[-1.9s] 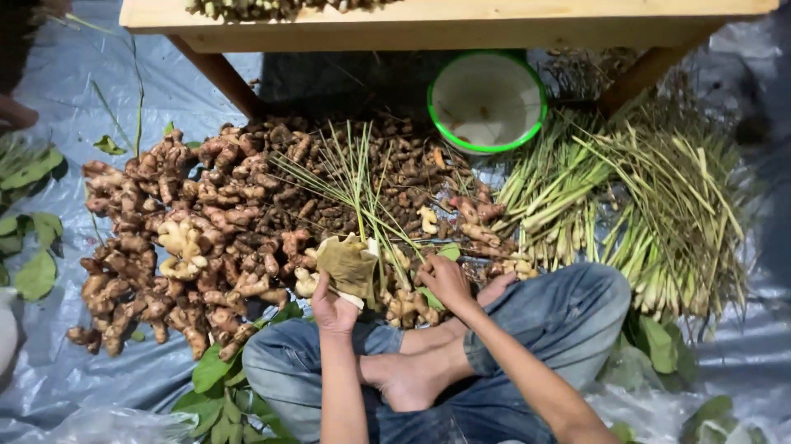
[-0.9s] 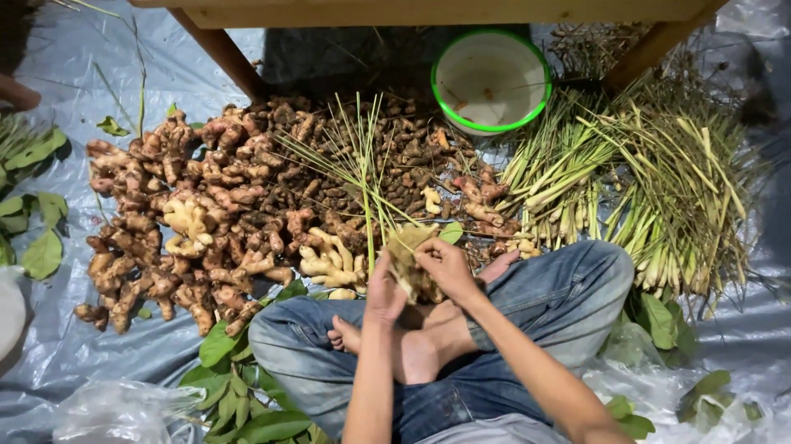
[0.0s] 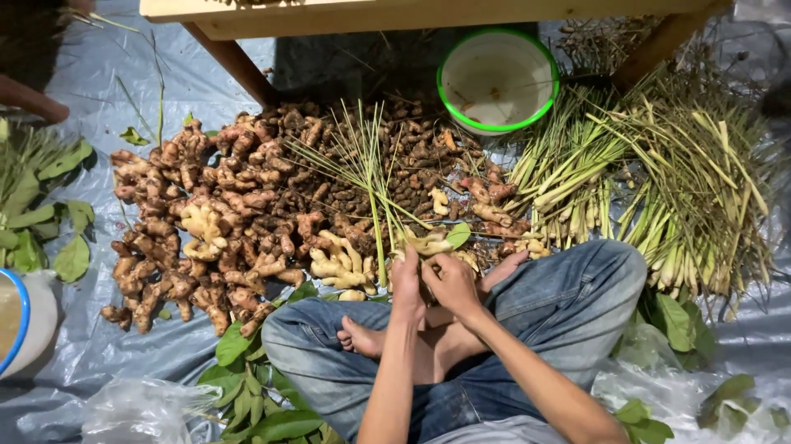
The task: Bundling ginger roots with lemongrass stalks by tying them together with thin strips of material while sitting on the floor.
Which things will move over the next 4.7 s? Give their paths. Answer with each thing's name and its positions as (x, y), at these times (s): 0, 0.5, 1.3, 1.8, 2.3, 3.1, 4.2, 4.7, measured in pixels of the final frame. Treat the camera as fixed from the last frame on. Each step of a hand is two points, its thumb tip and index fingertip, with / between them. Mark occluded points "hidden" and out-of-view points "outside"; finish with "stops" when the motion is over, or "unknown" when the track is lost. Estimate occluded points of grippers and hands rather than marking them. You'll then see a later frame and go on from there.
stained beige cloth: (423, 249) (395, 241) (310, 242) (344, 243) (345, 246) (347, 243) (400, 245) (434, 231)
thin lemongrass stalk: (368, 218) (365, 229) (463, 221) outside outside hidden hidden hidden
pale lemongrass stalk: hidden hidden (377, 203) (377, 203) (377, 203) (371, 197) (444, 142) (383, 175)
left hand: (398, 234)/(409, 241) (370, 222)/(385, 230) (272, 236)/(283, 235) (322, 234)/(340, 226) (332, 240)/(348, 234) (341, 238)/(350, 240) (382, 226)/(394, 233) (430, 231)/(434, 228)
right hand: (421, 267)/(424, 269) (430, 284)/(429, 287) (544, 242)/(540, 244) (569, 28)/(561, 18) outside (417, 233)/(416, 226) (481, 230)/(476, 216) (442, 248)/(441, 257)

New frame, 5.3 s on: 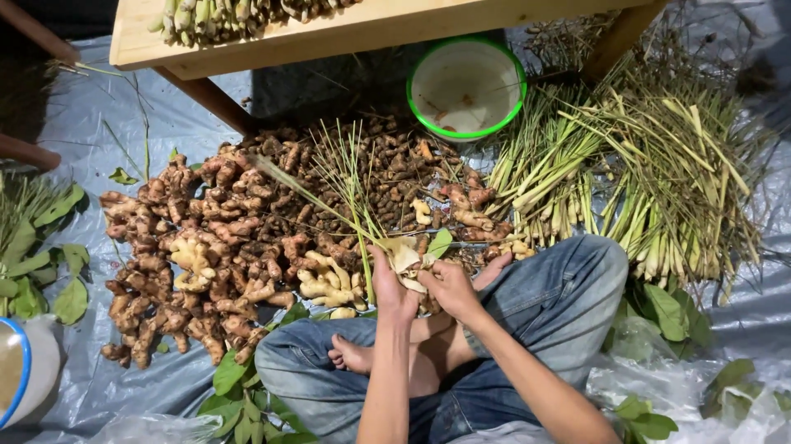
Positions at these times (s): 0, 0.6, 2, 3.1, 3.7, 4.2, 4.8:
stained beige cloth: (404, 260) (421, 260) (413, 247) (411, 251) (402, 253) (391, 257) (343, 245)
pale lemongrass stalk: (342, 220) (355, 206) (347, 209) (346, 207) (337, 219) (340, 234) (372, 262)
left hand: (362, 242)/(398, 237) (395, 238)/(412, 242) (401, 248)/(417, 255) (385, 230)/(403, 243) (357, 229)/(380, 248) (335, 229)/(356, 247) (286, 226)/(303, 242)
right hand: (420, 273)/(426, 288) (424, 269)/(431, 264) (418, 256)/(421, 255) (409, 256)/(416, 261) (412, 279)/(414, 285) (413, 286)/(419, 299) (455, 294)/(460, 308)

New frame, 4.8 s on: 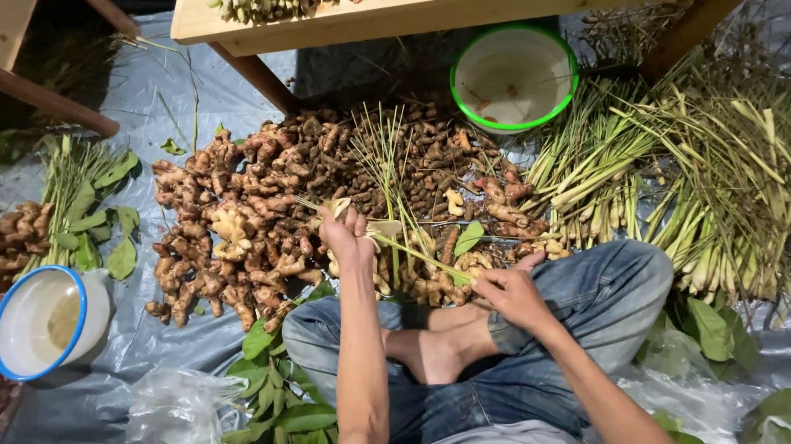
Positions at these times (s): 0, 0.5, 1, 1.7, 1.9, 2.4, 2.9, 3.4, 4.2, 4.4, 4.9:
stained beige cloth: (368, 227) (351, 225) (331, 249) (322, 133) (348, 181) (366, 231) (367, 237) (357, 232) (341, 261) (342, 268) (365, 257)
pale lemongrass stalk: (395, 245) (415, 247) (607, 92) outside outside outside outside hidden hidden hidden hidden
thick green lemongrass stalk: (391, 216) (391, 216) (391, 216) (391, 216) (391, 216) (391, 216) (391, 216) (391, 216) (391, 216) (404, 203) (414, 198)
left hand: (313, 204)/(329, 221) (294, 213)/(314, 224) (299, 234)/(318, 224) (301, 138)/(331, 117) (319, 183)/(345, 167) (339, 229)/(362, 218) (337, 234)/(356, 219) (328, 229)/(342, 211) (317, 270)/(329, 270) (319, 266)/(334, 264) (352, 262)/(349, 270)
right hand: (479, 284)/(483, 299) (507, 273)/(508, 284) (643, 172)/(628, 166) outside outside outside outside (381, 38)/(378, 27) (396, 269)/(411, 272) (399, 265)/(411, 268) (450, 255)/(448, 250)

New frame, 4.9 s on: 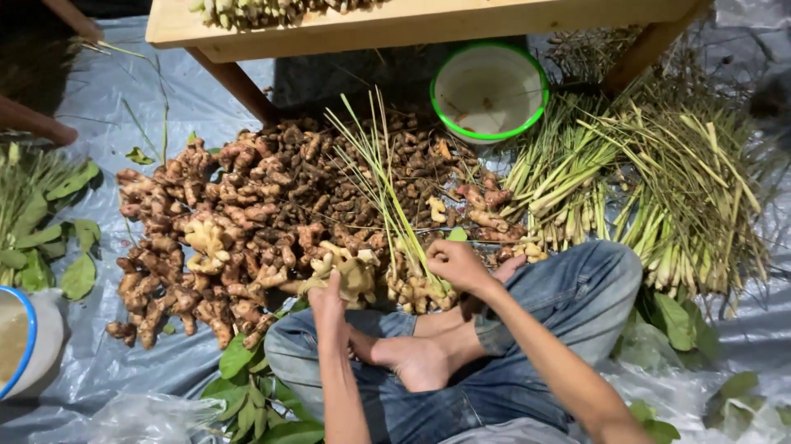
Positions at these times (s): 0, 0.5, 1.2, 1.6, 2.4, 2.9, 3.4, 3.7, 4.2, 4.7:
stained beige cloth: (346, 271) (426, 251) (427, 248) (426, 251) (440, 251) (433, 252) (422, 244) (427, 238) (428, 242) (430, 249)
thick green lemongrass stalk: (395, 212) (387, 216) (393, 211) (396, 211) (396, 203) (369, 209) (368, 210) (379, 205) stops
left hand: (333, 277)/(331, 284) (411, 252)/(405, 247) (425, 237)/(420, 234) (423, 246)/(422, 240) (405, 245)/(437, 247) (401, 243)/(413, 237) (395, 236)/(400, 242) (402, 239)/(407, 238) (412, 234)/(414, 229) (416, 248)/(422, 250)
right hand: (430, 266)/(428, 262) (428, 273)/(428, 268) (441, 273)/(438, 269) (444, 266)/(440, 268) (443, 267)/(436, 278) (437, 273)/(441, 294) (447, 269)/(441, 273) (441, 257)/(446, 239) (437, 266)/(441, 264) (434, 255)/(441, 260)

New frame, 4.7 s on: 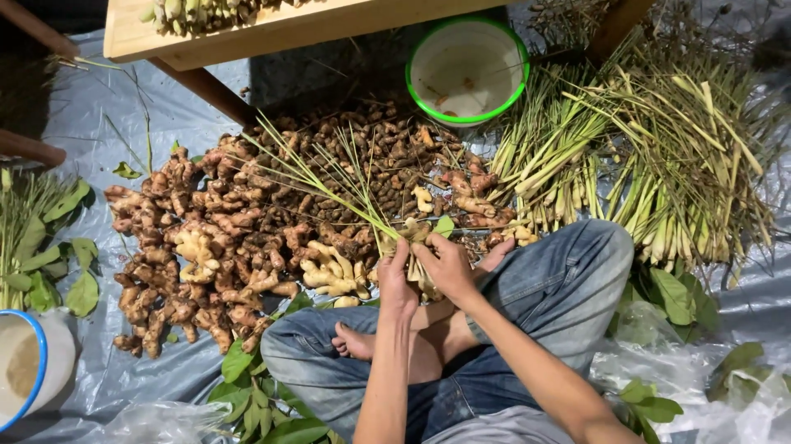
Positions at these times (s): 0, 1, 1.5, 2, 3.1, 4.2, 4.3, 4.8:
stained beige cloth: (413, 239) (407, 244) (406, 245) (347, 227) (305, 240) (346, 236) (371, 250) (431, 238)
thick green lemongrass stalk: (340, 200) (334, 211) (339, 210) (356, 246) outside hidden hidden hidden
left hand: (398, 240)/(406, 240) (368, 223)/(379, 219) (376, 232)/(388, 232) (313, 214)/(330, 217) (266, 231)/(282, 222) (338, 237)/(352, 228) (363, 241)/(381, 225) (405, 202)/(402, 180)
right hand: (415, 246)/(424, 251) (445, 231)/(436, 224) (408, 267)/(417, 268) (438, 297)/(443, 291) (558, 60)/(547, 64) (334, 112)/(336, 120) (356, 169)/(347, 183) (456, 237)/(445, 242)

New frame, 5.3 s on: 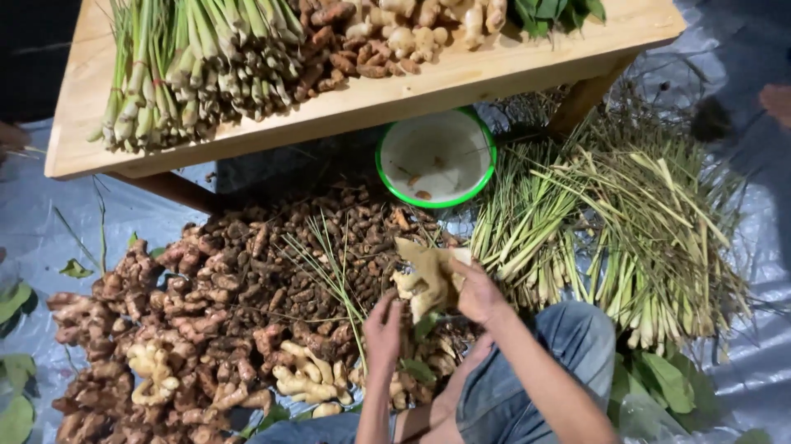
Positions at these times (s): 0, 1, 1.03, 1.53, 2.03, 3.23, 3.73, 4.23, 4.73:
stained beige cloth: (430, 277) (429, 288) (430, 287) (429, 292) (424, 295) (416, 285) (412, 299) (399, 316) (400, 345)
small orange turmeric root: hidden hidden hidden hidden hidden (385, 272) (377, 300) (397, 326) hidden
left hand: (401, 305)/(394, 290) (408, 200)/(401, 188) (410, 199)/(402, 186) (425, 190)/(405, 171) (425, 197)/(413, 184) (367, 263)/(378, 263) (347, 306)/(373, 282) (402, 342)/(397, 312) (378, 337)/(383, 326)
right hand: (450, 257)/(436, 255) (437, 270)/(427, 270) (436, 270)/(428, 270) (435, 271)/(430, 269) (433, 276)/(428, 273) (421, 271)/(423, 258) (413, 303)/(409, 297) (419, 292)/(412, 288) (418, 305)/(408, 300)

